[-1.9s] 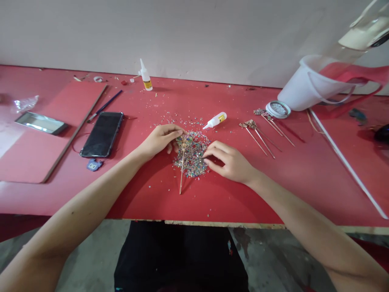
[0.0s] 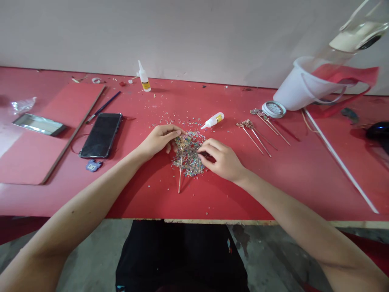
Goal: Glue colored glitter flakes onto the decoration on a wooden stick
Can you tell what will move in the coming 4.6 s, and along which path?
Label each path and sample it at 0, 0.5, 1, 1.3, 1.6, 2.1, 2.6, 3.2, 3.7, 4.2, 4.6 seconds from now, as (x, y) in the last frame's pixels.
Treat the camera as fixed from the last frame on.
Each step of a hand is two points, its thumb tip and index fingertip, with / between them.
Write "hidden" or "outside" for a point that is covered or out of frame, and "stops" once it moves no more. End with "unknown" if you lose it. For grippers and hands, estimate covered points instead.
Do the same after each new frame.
dark tweezers: (204, 154) (203, 158) (200, 161) (200, 158) (202, 157) (202, 161) (204, 157) (202, 152) (206, 154) (202, 152) (200, 152)
right hand: (201, 155)/(198, 154) (202, 160)/(198, 158) (200, 162)/(195, 162) (199, 159)/(195, 160) (200, 159)/(197, 159) (202, 162)/(199, 162) (202, 160)/(199, 159) (201, 155)/(197, 153) (201, 154)/(198, 153) (198, 154)/(196, 152) (197, 154)/(194, 153)

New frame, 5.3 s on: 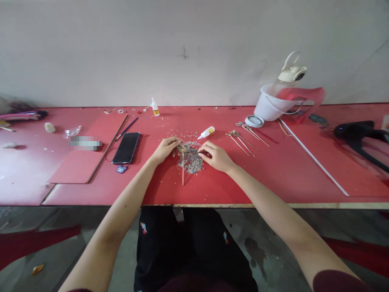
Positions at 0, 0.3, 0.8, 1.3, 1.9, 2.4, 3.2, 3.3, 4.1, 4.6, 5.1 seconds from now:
dark tweezers: (203, 153) (204, 153) (203, 156) (203, 158) (203, 157) (202, 159) (205, 161) (205, 162) (205, 164) (204, 163) (201, 161)
right hand: (200, 154)/(199, 154) (200, 155)/(199, 156) (201, 158)/(200, 159) (201, 159)/(200, 159) (201, 159)/(199, 160) (201, 161)/(199, 161) (202, 165)/(201, 166) (202, 166)/(200, 166) (203, 165)/(201, 166) (202, 166)/(199, 167) (199, 164)/(197, 163)

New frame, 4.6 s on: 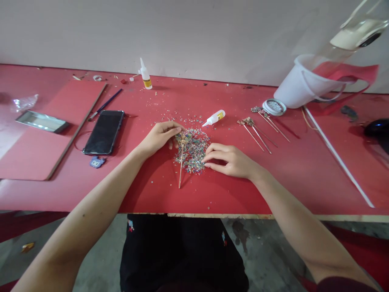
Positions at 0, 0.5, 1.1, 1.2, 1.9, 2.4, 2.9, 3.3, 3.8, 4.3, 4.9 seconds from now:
dark tweezers: (210, 161) (207, 159) (199, 156) (201, 158) (203, 154) (204, 154) (206, 150) (206, 152) (196, 149) stops
right hand: (207, 165)/(203, 165) (204, 162)/(200, 160) (197, 158)/(194, 157) (198, 158)/(195, 157) (201, 156)/(197, 153) (202, 156)/(199, 156) (203, 152)/(200, 151) (203, 154)/(201, 153) (193, 150)/(190, 149) (195, 150)/(193, 149) (197, 150)/(194, 149)

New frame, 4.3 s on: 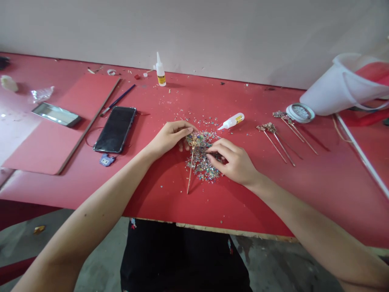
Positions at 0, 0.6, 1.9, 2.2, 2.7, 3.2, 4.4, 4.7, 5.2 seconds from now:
dark tweezers: (213, 153) (213, 154) (214, 159) (212, 162) (216, 157) (217, 155) (220, 147) (218, 157) (224, 148)
right hand: (209, 155)/(206, 154) (211, 156)/(208, 155) (211, 160)/(208, 159) (210, 163)/(207, 161) (213, 160)/(208, 158) (215, 158)/(210, 156) (218, 150)/(215, 148) (215, 159)/(212, 157) (221, 151)/(218, 150)

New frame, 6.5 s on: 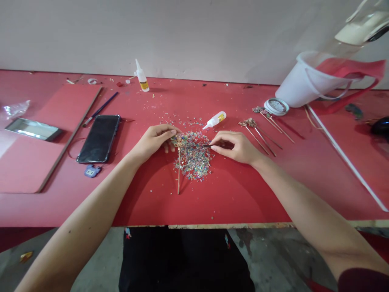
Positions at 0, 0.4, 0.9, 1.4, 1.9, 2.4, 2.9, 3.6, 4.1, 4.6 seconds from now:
dark tweezers: (215, 145) (216, 150) stops
right hand: (212, 148)/(212, 148) (210, 154)/(210, 154) (210, 158)/(209, 158) (211, 161)/(211, 160) (212, 159)/(212, 158) (210, 159)/(210, 157) stops

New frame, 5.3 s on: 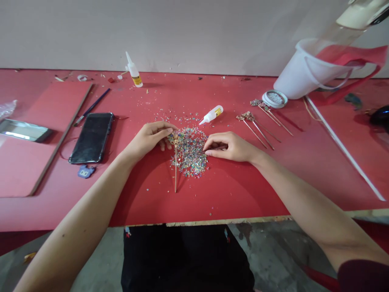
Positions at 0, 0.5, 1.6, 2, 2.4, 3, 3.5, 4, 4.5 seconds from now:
dark tweezers: (213, 148) (214, 148) (213, 149) (213, 148) (216, 144) (215, 158) (214, 159) (212, 149) (212, 161)
right hand: (206, 155)/(206, 153) (206, 155)/(206, 153) (206, 155)/(206, 153) (206, 155)/(206, 153) (208, 147)/(208, 151) (208, 166)/(211, 164) (208, 167)/(210, 165) (205, 156)/(207, 153) (206, 168)/(208, 167)

